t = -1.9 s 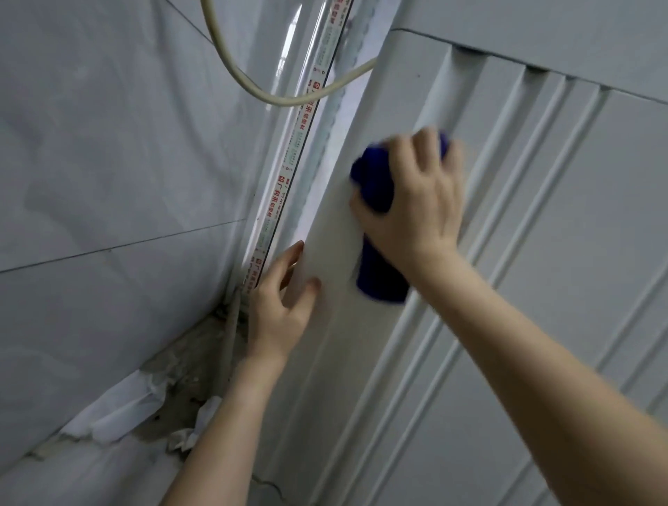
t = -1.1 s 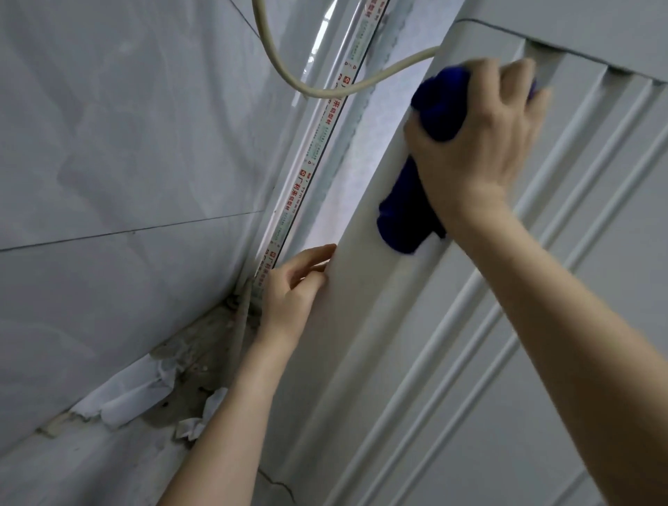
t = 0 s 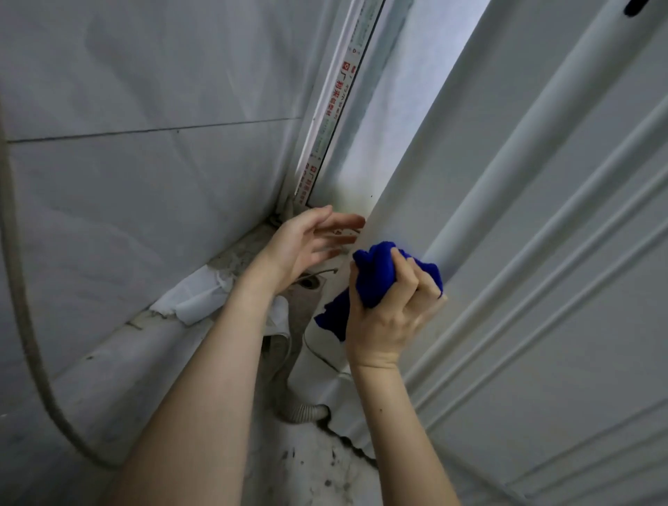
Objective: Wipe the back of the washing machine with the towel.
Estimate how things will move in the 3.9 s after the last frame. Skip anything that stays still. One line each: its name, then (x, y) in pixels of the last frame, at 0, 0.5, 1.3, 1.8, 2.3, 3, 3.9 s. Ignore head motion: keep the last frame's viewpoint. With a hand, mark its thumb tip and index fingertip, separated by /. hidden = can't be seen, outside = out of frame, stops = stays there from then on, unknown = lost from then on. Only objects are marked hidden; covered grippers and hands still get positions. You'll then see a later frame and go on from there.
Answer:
blue towel: (371, 284) (401, 256) (456, 248) (635, 137) (518, 256) (387, 413) (366, 354)
left hand: (327, 210)/(358, 221) (381, 196)/(393, 172) (434, 151)/(440, 106) (497, 134)/(486, 51) (466, 177)/(434, 99) (407, 276)/(369, 198) (425, 218)/(399, 163)
right hand: (359, 257)/(397, 251) (389, 231)/(424, 212) (458, 209)/(495, 199) (662, 75)/outside (526, 207)/(569, 203) (382, 385)/(410, 372) (366, 326)/(394, 318)

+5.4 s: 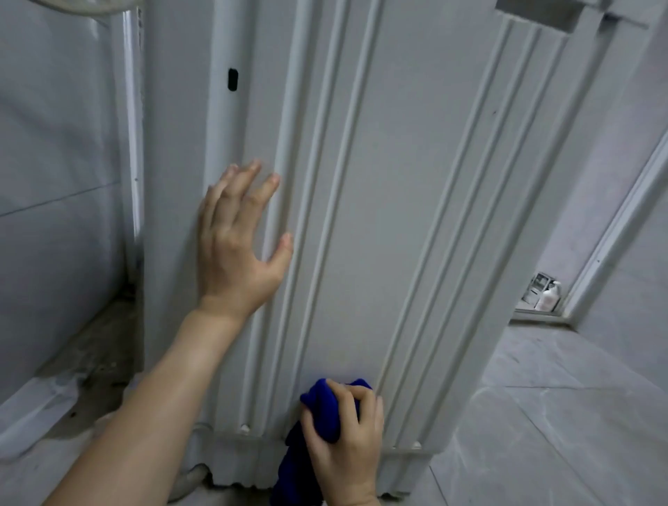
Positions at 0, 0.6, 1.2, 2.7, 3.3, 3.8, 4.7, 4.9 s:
blue towel: (318, 428) (377, 269) (399, 350) (430, 274) (436, 149) (394, 220) (299, 109) (285, 161)
left hand: (284, 230)/(270, 175) (329, 215)/(313, 161) (364, 227)/(356, 173) (374, 193)/(368, 134) (328, 171)/(304, 117) (286, 161)/(263, 106) (221, 181)/(182, 114) (221, 182)/(182, 114)
right hand: (305, 401)/(324, 376) (382, 220)/(404, 211) (372, 331)/(394, 320) (428, 230)/(445, 224) (434, 76)/(456, 72) (384, 165)/(401, 159) (287, 15)/(316, 14) (282, 86)/(306, 86)

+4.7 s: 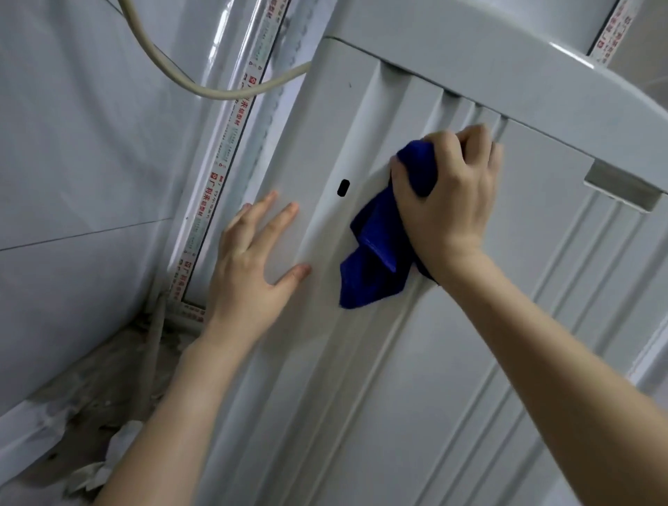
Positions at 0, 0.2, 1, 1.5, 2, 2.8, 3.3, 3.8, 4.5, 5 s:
blue towel: (395, 221) (371, 262) (467, 343) (536, 279) (547, 319) (618, 289) (591, 382) outside outside outside
left hand: (304, 264)/(291, 204) (303, 265)/(291, 204) (418, 304)/(423, 256) (424, 315)/(431, 270) (428, 314)/(442, 269) (477, 334)/(484, 291) (479, 349)/(488, 309) (425, 408)/(440, 370) (417, 409)/(429, 374) (412, 409)/(425, 377)
right hand: (408, 151)/(430, 154) (386, 201)/(406, 204) (484, 304)/(505, 300) (573, 231)/(592, 236) (583, 274)/(599, 275) outside (622, 339)/(635, 342) outside outside outside

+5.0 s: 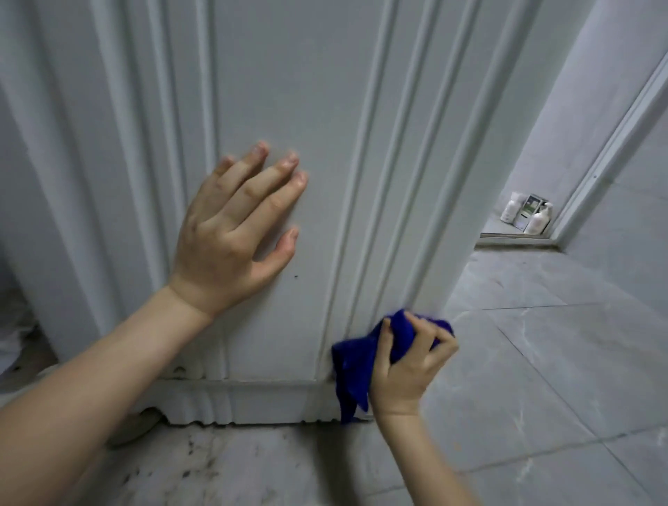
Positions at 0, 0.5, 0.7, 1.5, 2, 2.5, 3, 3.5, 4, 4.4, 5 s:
blue towel: (376, 355) (365, 292) (349, 378) (328, 359) (307, 367) (286, 318) (255, 231) (270, 321) (219, 260) (227, 376) (132, 70)
left hand: (287, 213)/(290, 168) (285, 211)/(289, 164) (287, 213)/(291, 166) (244, 214)/(239, 160) (239, 231)/(229, 175) (221, 232)/(217, 181) (193, 227)/(190, 176) (166, 235)/(155, 180) (90, 208)/(78, 150) (134, 248)/(135, 198) (39, 166)/(15, 97)
right hand: (387, 320)/(404, 310) (376, 251)/(394, 247) (350, 348)/(365, 346) (329, 311)/(344, 306) (308, 330)/(326, 323) (293, 276)/(311, 268) (262, 171)/(282, 169) (276, 267)/(293, 255) (214, 193)/(225, 191) (220, 344)/(228, 332) outside

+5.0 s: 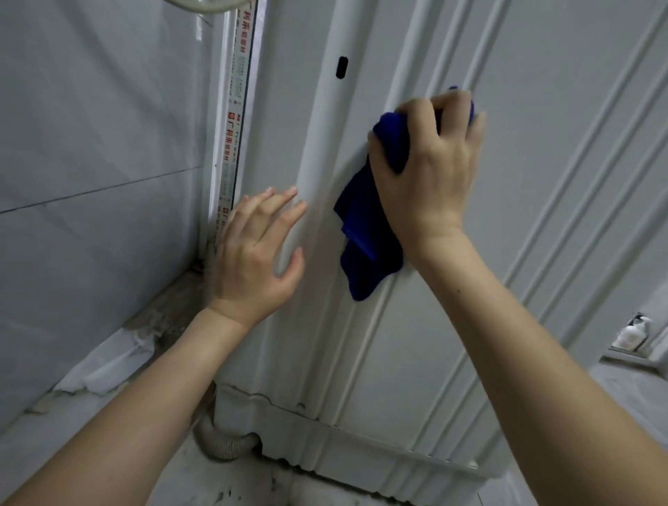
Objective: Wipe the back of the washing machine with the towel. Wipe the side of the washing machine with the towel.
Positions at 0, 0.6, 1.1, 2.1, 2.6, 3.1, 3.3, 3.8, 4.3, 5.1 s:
blue towel: (378, 198) (319, 325) (306, 430) outside hidden hidden outside outside outside (567, 260)
left hand: (294, 242)/(298, 201) (285, 260)/(289, 221) (280, 277)/(291, 236) outside unknown
right hand: (389, 131)/(407, 130) (334, 278)/(343, 282) (296, 415)/(307, 398) outside unknown

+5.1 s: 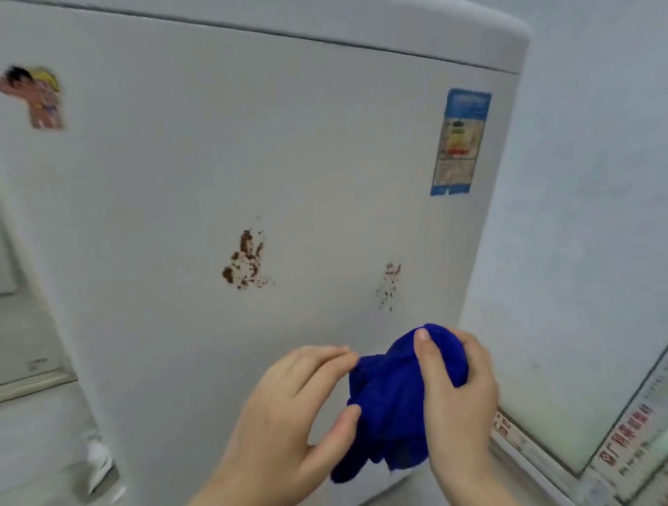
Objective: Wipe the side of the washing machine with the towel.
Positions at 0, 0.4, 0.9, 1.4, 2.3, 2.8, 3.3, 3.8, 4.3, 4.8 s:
blue towel: (399, 399) (509, 256) (428, 263) (436, 203) (397, 354) (379, 354) (479, 309) (455, 297) (441, 293) (424, 290)
left hand: (355, 406)/(358, 366) (397, 312)/(402, 282) (350, 302)/(354, 284) (345, 270)/(356, 233) (310, 298)/(318, 257) (306, 299)/(312, 261) (303, 304)/(312, 264) (303, 305)/(313, 265) (301, 304)/(310, 266) (262, 297)/(259, 233)
right hand: (418, 333)/(422, 334) (549, 205)/(571, 210) (416, 241)/(441, 234) (430, 170)/(454, 171) (386, 320)/(402, 309) (380, 313)/(399, 303) (498, 273)/(530, 285) (452, 269)/(490, 262) (447, 254)/(488, 244) (427, 254)/(468, 248)

